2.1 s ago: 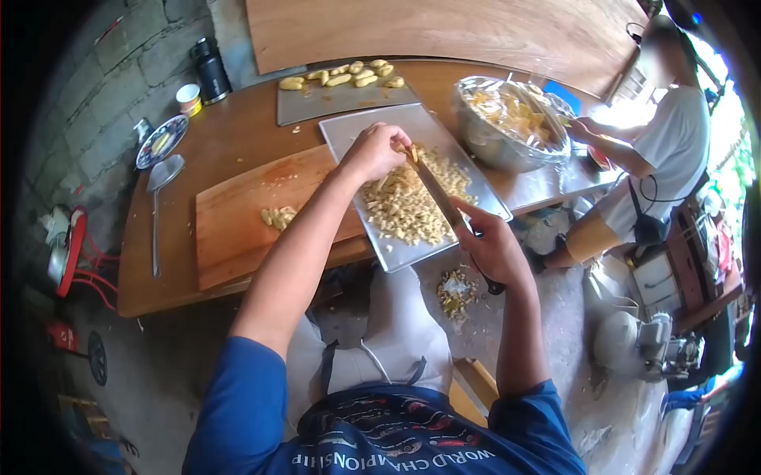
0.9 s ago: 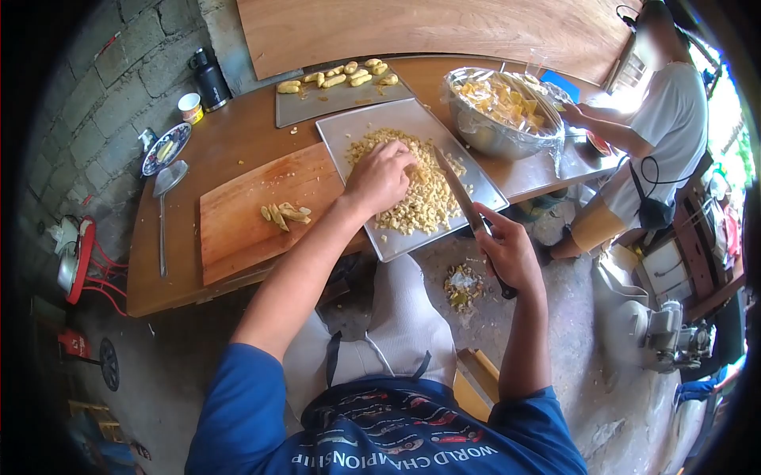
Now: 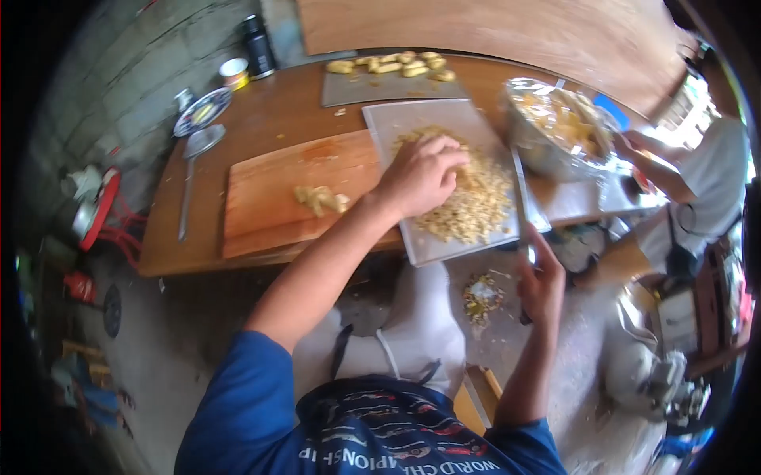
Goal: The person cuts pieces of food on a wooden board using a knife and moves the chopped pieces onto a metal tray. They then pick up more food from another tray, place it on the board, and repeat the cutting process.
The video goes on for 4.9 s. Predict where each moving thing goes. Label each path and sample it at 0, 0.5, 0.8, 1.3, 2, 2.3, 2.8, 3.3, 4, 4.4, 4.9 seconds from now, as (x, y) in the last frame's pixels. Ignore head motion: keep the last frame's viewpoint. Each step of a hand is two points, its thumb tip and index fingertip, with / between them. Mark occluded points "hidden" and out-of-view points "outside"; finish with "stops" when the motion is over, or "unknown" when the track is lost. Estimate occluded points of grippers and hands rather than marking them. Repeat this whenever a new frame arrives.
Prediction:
kitchen knife with black handle: (524, 226) (445, 240) (418, 254) (399, 255) (318, 244) (318, 244) (296, 254) (294, 254) (291, 241) (297, 237) (343, 239)
bunch of ginger strips: (309, 198) (309, 198) (299, 201) (303, 203) (276, 208) (272, 212) (272, 217) (270, 219) (269, 214) (268, 217) (293, 201)
left hand: (452, 174)/(464, 159) (296, 201)/(312, 182) (284, 208)/(294, 191) (294, 197)/(295, 190) (265, 210)/(262, 198) (276, 220)/(266, 204) (269, 226)/(263, 215) (268, 224)/(261, 215) (268, 221)/(260, 215) (265, 221)/(259, 214) (286, 207)/(288, 202)
right hand: (522, 258)/(529, 228) (452, 276)/(457, 238) (428, 290)/(431, 253) (410, 289)/(408, 250) (327, 256)/(319, 224) (329, 259)/(321, 226) (309, 273)/(297, 240) (310, 275)/(297, 241) (318, 274)/(295, 238) (316, 252)/(299, 222) (364, 266)/(352, 228)

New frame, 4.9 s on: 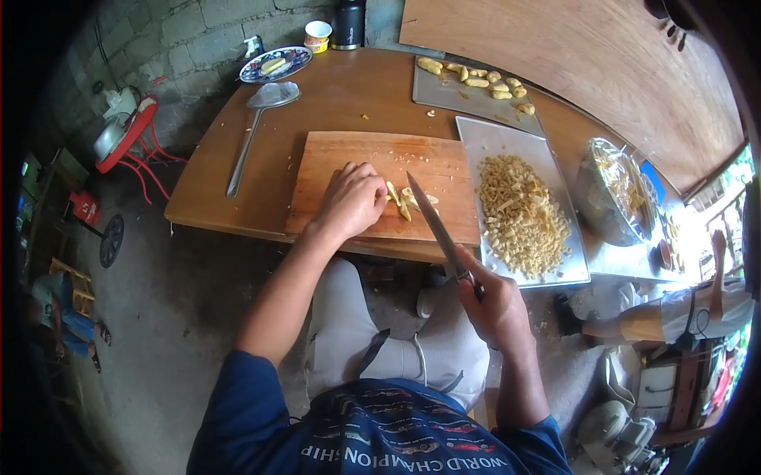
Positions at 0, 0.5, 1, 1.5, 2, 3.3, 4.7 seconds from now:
kitchen knife with black handle: (451, 253) (432, 260) (426, 263) (406, 232) (424, 241) (416, 236) (437, 260)
left hand: (378, 197)/(381, 193) (376, 206)/(374, 201) (381, 207)/(380, 201) (380, 207)/(378, 205) (384, 196)/(382, 190) (365, 192)/(368, 173) (390, 215)/(397, 210)
right hand: (465, 284)/(462, 245) (444, 285)/(438, 246) (438, 286)/(433, 247) (412, 267)/(409, 230) (436, 264)/(429, 229) (425, 253)/(421, 221) (450, 286)/(445, 248)

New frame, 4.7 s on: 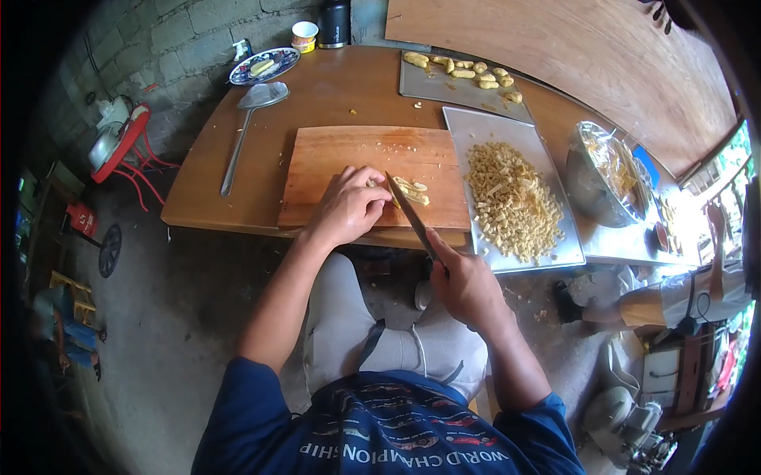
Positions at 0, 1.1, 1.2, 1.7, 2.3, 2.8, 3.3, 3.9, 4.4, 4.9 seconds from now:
kitchen knife with black handle: (427, 243) (419, 217) (433, 236) (438, 246) (449, 247) (568, 241) (574, 248) (576, 254) (577, 260) (547, 256)
bunch of ginger strips: (375, 185) (364, 194) (364, 194) (373, 179) (390, 167) (513, 158) (513, 168) hidden hidden hidden
left hand: (379, 203)/(386, 198) (344, 192)/(344, 174) (347, 192)/(344, 173) (378, 185)/(367, 174) (393, 180)/(389, 162) (518, 149)/(515, 144) (517, 162)/(511, 156) (511, 164)/(510, 160) (505, 133)/(515, 127) (405, 201)/(421, 178)
right hand: (440, 269)/(433, 231) (429, 242)/(423, 208) (448, 256)/(440, 222) (454, 264)/(447, 235) (461, 257)/(447, 233) (574, 255)/(573, 229) (576, 264)/(578, 239) (579, 271)/(582, 244) (580, 276)/(584, 249) (550, 276)/(555, 249)

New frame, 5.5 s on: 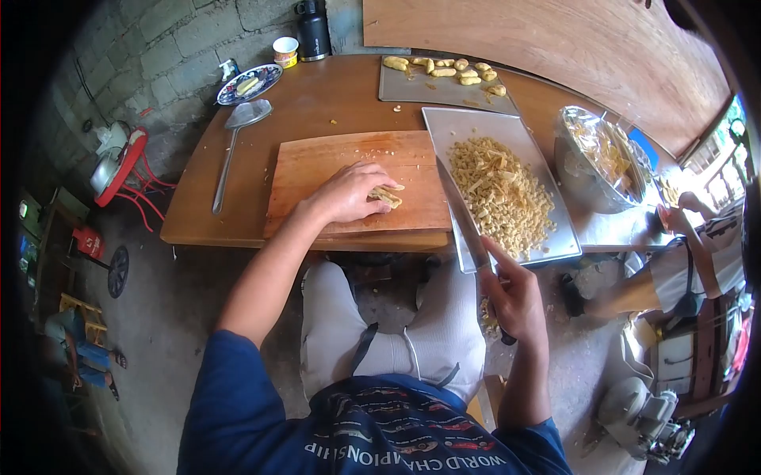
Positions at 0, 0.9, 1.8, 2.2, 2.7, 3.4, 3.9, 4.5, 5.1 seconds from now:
kitchen knife with black handle: (478, 252) (410, 246) (417, 242) (413, 243) (394, 218) (395, 232) (384, 218) (390, 234) (430, 254)
bunch of ginger slices: (385, 196) (354, 204) (369, 202) (371, 208) (369, 205) (372, 202) (370, 200) (374, 203) (378, 203)
left hand: (388, 204)/(391, 183) (357, 215)/(350, 197) (374, 221)/(368, 205) (378, 218)/(371, 202) (373, 215)/(368, 199) (360, 212)/(350, 194) (360, 212)/(350, 194) (358, 207)/(350, 195) (372, 202)/(365, 196)
right hand: (485, 277)/(485, 242) (430, 277)/(417, 242) (429, 267)/(425, 230) (426, 269)/(414, 233) (410, 244)/(400, 213) (413, 255)/(398, 220) (403, 246)/(388, 212) (405, 259)/(396, 224) (445, 271)/(436, 234)

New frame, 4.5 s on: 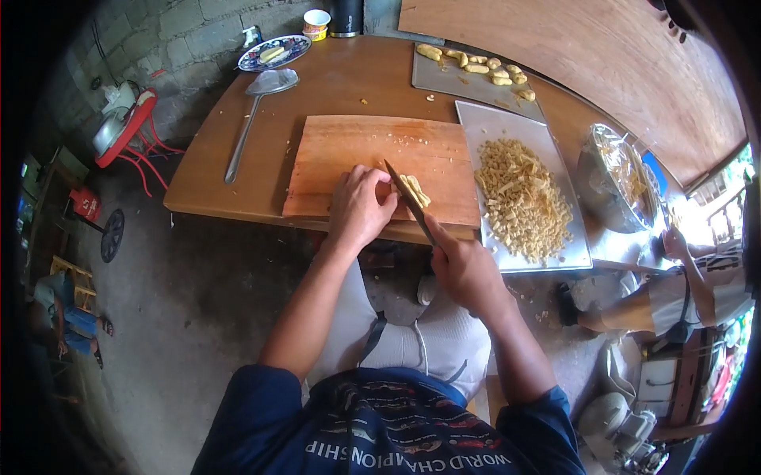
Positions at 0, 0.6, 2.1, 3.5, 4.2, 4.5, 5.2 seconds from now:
kitchen knife with black handle: (426, 226) (465, 251) (477, 261) (458, 232) (438, 214) (453, 231) (437, 215)
left hand: (390, 193)/(383, 179) (407, 190)/(400, 183) (408, 192)/(420, 173) (415, 192)/(416, 182) (413, 196)/(415, 181) stops
right hand: (439, 253)/(432, 216) (478, 270)/(472, 232) (484, 280)/(483, 242) (467, 265)/(463, 223) (446, 242)/(444, 205) (464, 260)/(461, 222) (443, 231)/(439, 197)

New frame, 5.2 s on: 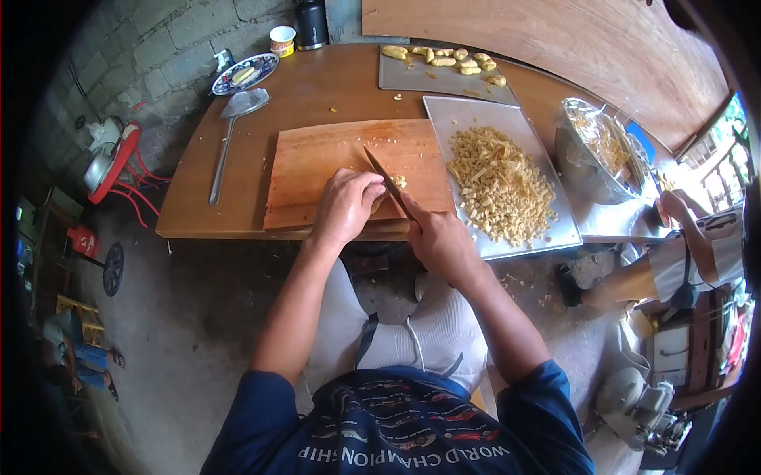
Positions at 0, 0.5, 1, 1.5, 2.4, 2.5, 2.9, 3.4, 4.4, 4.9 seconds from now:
kitchen knife with black handle: (408, 210) (428, 226) (428, 226) (429, 228) (418, 231) (415, 230) (404, 209) (405, 224) (407, 229) (396, 215)
left hand: (382, 190)/(377, 180) (372, 204)/(377, 181) (379, 199)/(378, 188) (373, 197)/(371, 188) (370, 192)/(368, 179) (370, 192)/(367, 181) (373, 193)/(368, 181) (366, 190)/(364, 183) (368, 190)/(363, 191) (362, 196)/(361, 193)
right hand: (415, 225)/(408, 192) (443, 251)/(433, 213) (447, 256)/(435, 218) (450, 260)/(438, 221) (436, 269)/(427, 228) (432, 269)/(422, 227) (419, 234)/(410, 202) (419, 257)/(409, 218) (424, 267)/(414, 223) (408, 243)/(400, 205)

